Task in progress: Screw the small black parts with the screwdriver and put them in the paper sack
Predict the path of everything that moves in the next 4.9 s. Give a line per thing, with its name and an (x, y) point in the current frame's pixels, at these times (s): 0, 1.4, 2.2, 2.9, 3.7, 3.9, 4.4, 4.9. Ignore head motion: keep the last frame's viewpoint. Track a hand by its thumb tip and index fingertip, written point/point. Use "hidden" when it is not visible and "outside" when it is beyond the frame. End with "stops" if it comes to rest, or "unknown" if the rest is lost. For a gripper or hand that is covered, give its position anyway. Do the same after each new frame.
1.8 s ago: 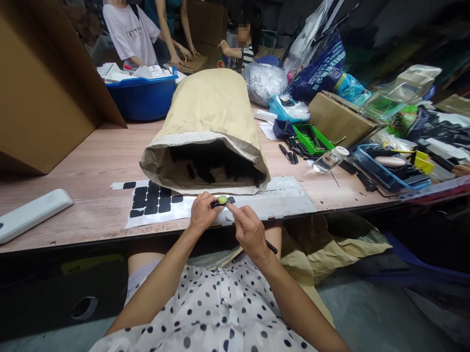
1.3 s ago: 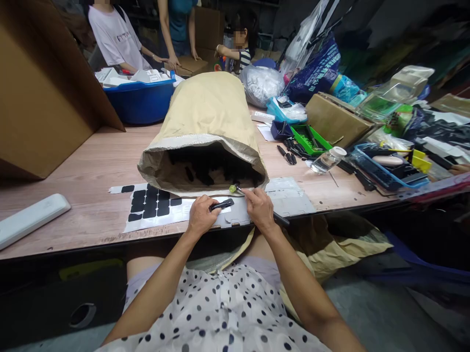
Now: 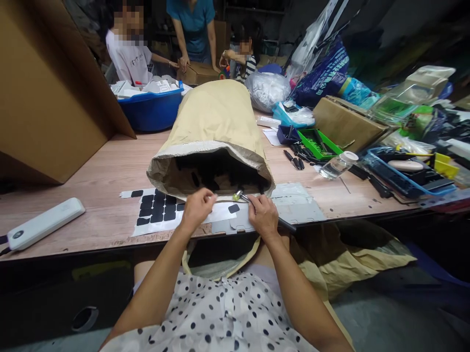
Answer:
small hammer-like tool with yellow-green head: (262, 210) (255, 226) (263, 210) (261, 210) (261, 210) (261, 209) (262, 213) (257, 229)
small black plastic part: hidden hidden hidden hidden (208, 193) (230, 206) (227, 208) (226, 209)
left hand: (214, 198)/(213, 201) (225, 210)/(226, 206) (225, 208)/(225, 206) (217, 259)/(218, 258) (212, 195)/(212, 194) (230, 209)/(230, 208) stops
right hand: (251, 203)/(246, 196) (247, 215)/(236, 205) (253, 200)/(245, 194) (252, 202)/(244, 194) (250, 201)/(242, 195) (250, 201)/(242, 195) (254, 203)/(245, 194) (248, 216)/(237, 206)

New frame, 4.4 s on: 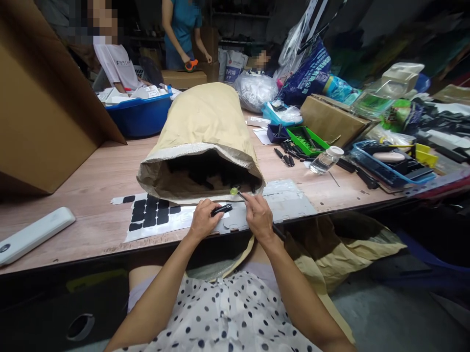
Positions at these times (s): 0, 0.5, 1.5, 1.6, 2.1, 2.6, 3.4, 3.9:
small hammer-like tool with yellow-green head: (256, 211) (251, 228) (260, 209) (261, 210) (261, 210) (261, 210) (260, 210) (256, 216)
left hand: (221, 212)/(223, 209) (221, 212)/(224, 209) (210, 200)/(214, 200) (210, 199)/(214, 200) (222, 254)/(226, 260) (225, 242)/(230, 243) (222, 213)/(224, 208) (220, 211)/(222, 208)
right hand: (247, 202)/(239, 194) (242, 215)/(230, 206) (252, 202)/(243, 196) (252, 202)/(244, 196) (252, 202)/(244, 196) (252, 202)/(244, 196) (250, 201)/(242, 195) (247, 207)/(239, 198)

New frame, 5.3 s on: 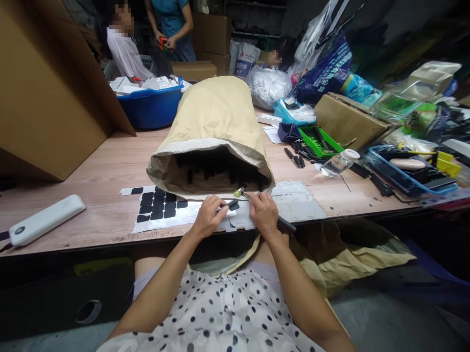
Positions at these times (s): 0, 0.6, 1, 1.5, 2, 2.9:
left hand: (227, 208)/(227, 214) (225, 244)/(227, 239) (191, 179)/(190, 178) (225, 207)/(226, 204) stops

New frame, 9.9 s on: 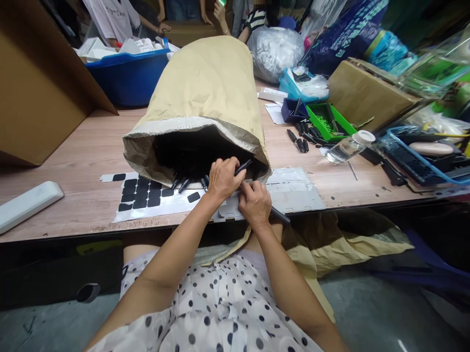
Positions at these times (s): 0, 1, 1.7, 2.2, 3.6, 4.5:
small hammer-like tool with yellow-green head: (256, 199) (253, 217) (245, 222) (265, 204) (261, 203) (247, 218)
small black plastic part: (242, 167) (222, 200) (220, 200) (231, 245) hidden hidden
small black plastic part: (184, 185) (184, 185) (184, 185) (184, 185) (189, 196) (209, 200)
left hand: (242, 171)/(238, 170) (218, 204)/(220, 201) (220, 204)/(221, 201) (224, 243)/(226, 240) (190, 199)/(191, 197) (212, 201)/(214, 199)
right hand: (243, 192)/(238, 182) (244, 207)/(235, 195) (235, 211)/(225, 201) (254, 194)/(248, 186) (251, 194)/(245, 185) (236, 208)/(227, 196)

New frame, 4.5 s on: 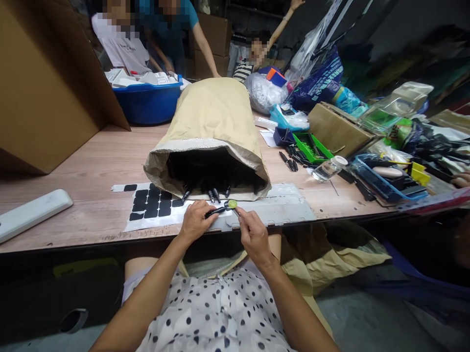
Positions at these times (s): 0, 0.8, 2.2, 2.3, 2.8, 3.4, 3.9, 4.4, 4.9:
small hammer-like tool with yellow-green head: (251, 228) (259, 218) (262, 213) (261, 214) (261, 212) (250, 226) (246, 230) (256, 220) (263, 215)
small black plastic part: (186, 195) (186, 195) (187, 193) (187, 195) (214, 211) (215, 211) (215, 212) (216, 211) (220, 234)
left hand: (215, 213)/(217, 211) (213, 216)/(217, 212) (188, 193)/(185, 195) (187, 196)/(184, 197) (215, 214)/(214, 210) (215, 214)/(216, 212) (215, 214)/(216, 211) (215, 215)/(215, 212) (221, 237)/(220, 234)
right hand: (241, 218)/(232, 207) (250, 208)/(242, 200) (251, 204)/(246, 197) (251, 204)/(246, 197) (251, 204)/(246, 197) (241, 215)/(232, 205) (237, 217)/(228, 207) (247, 210)/(239, 200) (254, 206)/(248, 197)

